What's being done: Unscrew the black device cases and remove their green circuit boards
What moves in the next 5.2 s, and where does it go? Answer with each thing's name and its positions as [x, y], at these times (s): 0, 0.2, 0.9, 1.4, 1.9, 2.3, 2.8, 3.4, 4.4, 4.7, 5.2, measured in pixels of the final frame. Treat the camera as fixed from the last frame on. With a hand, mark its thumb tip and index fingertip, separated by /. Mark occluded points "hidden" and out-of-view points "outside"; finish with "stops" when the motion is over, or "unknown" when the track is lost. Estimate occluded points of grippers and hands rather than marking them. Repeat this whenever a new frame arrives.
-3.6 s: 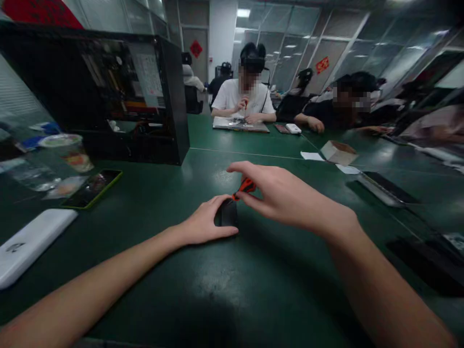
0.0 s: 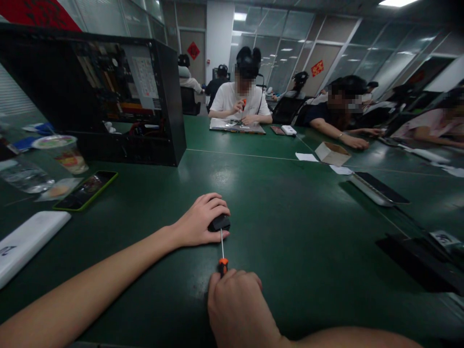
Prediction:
orange and black screwdriver: [223, 265] [228, 259] [228, 244] [241, 226] [236, 228] [235, 230] [235, 233] [234, 236] [234, 243] [234, 227] [233, 214]
black device case with green circuit board: [220, 223] [220, 221] [219, 222] [224, 218] [224, 213] [223, 211] [224, 211] [223, 207] stops
flat black case cover: [220, 221] [220, 219] [219, 219] [226, 212] [225, 208] [224, 205] [224, 206] [223, 201] stops
left hand: [227, 235]/[230, 218] [227, 234]/[228, 216] [226, 235]/[228, 213] [224, 221]/[228, 206] [224, 218]/[225, 204] [223, 215]/[224, 203] [223, 215]/[224, 202] [223, 210]/[222, 200] stops
right hand: [221, 292]/[220, 294] [235, 298]/[231, 295] [234, 268]/[231, 269] [252, 241]/[249, 248] [243, 244]/[241, 249] [261, 232]/[229, 214] [271, 230]/[239, 216] [228, 237]/[224, 214] [225, 235]/[216, 229] [231, 229]/[228, 209] [244, 227]/[234, 215]

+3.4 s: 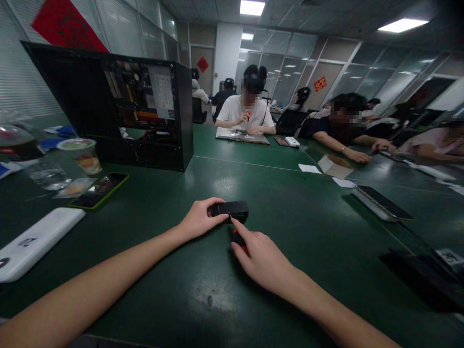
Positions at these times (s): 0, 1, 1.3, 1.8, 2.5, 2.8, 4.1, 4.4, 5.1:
orange and black screwdriver: [239, 241] [239, 248] [239, 232] [239, 220] [251, 226] [259, 225] [247, 205] stops
black device case with green circuit board: [229, 213] [234, 211] [232, 209] [233, 210] [235, 213] [235, 214] [239, 223] [240, 225] [240, 229]
flat black case cover: [229, 207] [233, 207] [231, 205] [232, 206] [234, 210] [234, 210] [237, 219] [238, 220] [237, 223]
left hand: [229, 215]/[228, 206] [229, 218]/[231, 205] [229, 215]/[228, 203] [231, 217]/[229, 203] [231, 219]/[233, 207] [231, 220]/[233, 206] [233, 228]/[236, 215] [233, 223]/[237, 217] [233, 230]/[239, 217]
right hand: [233, 242]/[229, 220] [231, 239]/[222, 233] [236, 234]/[233, 215] [249, 233]/[239, 221] [248, 229]/[246, 230] [258, 227]/[256, 226] [247, 229]/[243, 215] [249, 227]/[244, 218] [246, 235]/[242, 220]

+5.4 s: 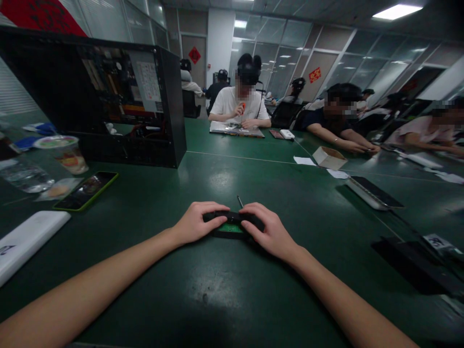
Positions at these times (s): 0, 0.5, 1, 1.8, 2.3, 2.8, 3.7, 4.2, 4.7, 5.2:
black device case with green circuit board: [232, 230] [232, 228] [243, 214] [352, 197] [352, 205] stops
flat black case cover: [231, 217] [217, 203] [212, 205] [218, 212] [234, 223] [235, 216] [355, 197] [351, 196] [347, 192] [348, 192]
left hand: [226, 218]/[231, 212] [213, 198]/[215, 194] [210, 202]/[212, 196] [212, 200]/[216, 196] [224, 213]/[223, 212] [227, 218]/[227, 213] [220, 207]/[221, 207] [220, 208]/[222, 209] stops
right hand: [243, 222]/[239, 215] [236, 236]/[235, 207] [242, 223]/[240, 200] [345, 206]/[351, 207] [241, 218]/[233, 215] [242, 225]/[239, 224] [355, 201]/[358, 199] [351, 201]/[354, 199] [346, 196]/[350, 195] [341, 197]/[341, 193]

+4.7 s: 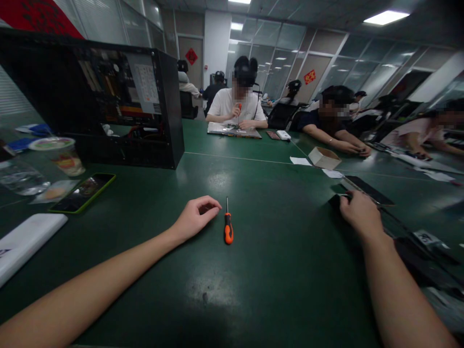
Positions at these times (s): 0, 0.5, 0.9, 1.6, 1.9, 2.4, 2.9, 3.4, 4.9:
orange and black screwdriver: [228, 223] [228, 223] [228, 223] [228, 223] [211, 216] [209, 215] [209, 204] [211, 203] [213, 203]
flat black case cover: [341, 191] [342, 191] [336, 193] [338, 191] [342, 189] [345, 191] [366, 203] stops
black device case: [417, 264] [417, 264] [417, 264] [417, 264] [417, 264] [417, 264] [417, 264] [410, 262] [220, 232]
left hand: [219, 210]/[221, 211] [221, 211]/[222, 213] [220, 211]/[223, 214] [219, 212]/[222, 214] [218, 220]/[218, 212] [213, 218]/[216, 210] [209, 209]/[213, 199] [211, 207]/[214, 199] [217, 207]/[221, 201]
right hand: [341, 195]/[345, 194] [336, 197]/[336, 193] [346, 204]/[343, 196] [341, 197]/[341, 196] [336, 198]/[342, 196] [334, 197]/[341, 198] [350, 198]/[361, 200] [385, 247]/[398, 248] [229, 218]/[226, 206]

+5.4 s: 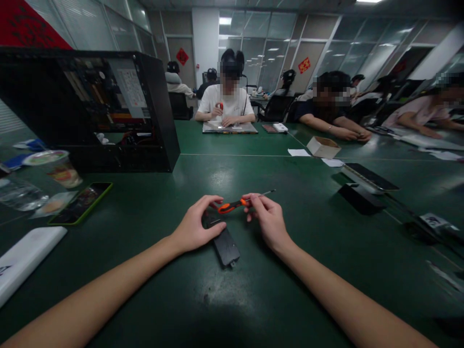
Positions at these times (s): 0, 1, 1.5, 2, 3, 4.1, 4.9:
orange and black screwdriver: [239, 203] [239, 200] [256, 193] [256, 202] [238, 191] [234, 201] [236, 195]
black device case: [222, 240] [218, 222] [224, 226] [224, 228] [225, 229] [222, 224] [223, 223]
left hand: [224, 224]/[224, 202] [218, 211]/[215, 203] [229, 246]/[229, 207] [232, 248]/[230, 207] [233, 249]/[229, 205] [235, 243]/[229, 205] [234, 243]/[229, 205]
right hand: [251, 195]/[241, 199] [240, 201]/[238, 199] [262, 186]/[262, 189] [257, 190]/[257, 191] [225, 196]/[235, 196] [225, 207]/[230, 207] [224, 200]/[233, 199]

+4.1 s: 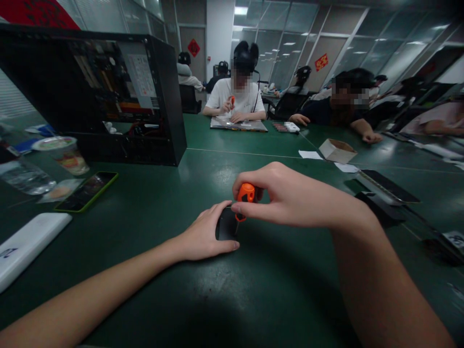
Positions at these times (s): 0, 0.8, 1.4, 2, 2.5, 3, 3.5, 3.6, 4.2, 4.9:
orange and black screwdriver: [244, 203] [245, 197] [240, 191] [239, 190] [256, 210] [250, 219] [250, 209] [248, 212] [251, 203] [251, 207]
right hand: [234, 210]/[239, 210] [233, 202]/[242, 201] [225, 182]/[242, 187] [224, 177]/[240, 187] [255, 218]/[253, 220] [244, 221]/[230, 222] [243, 214]/[242, 217] [243, 212]/[240, 218] [242, 210]/[244, 209] [244, 215]/[239, 214]

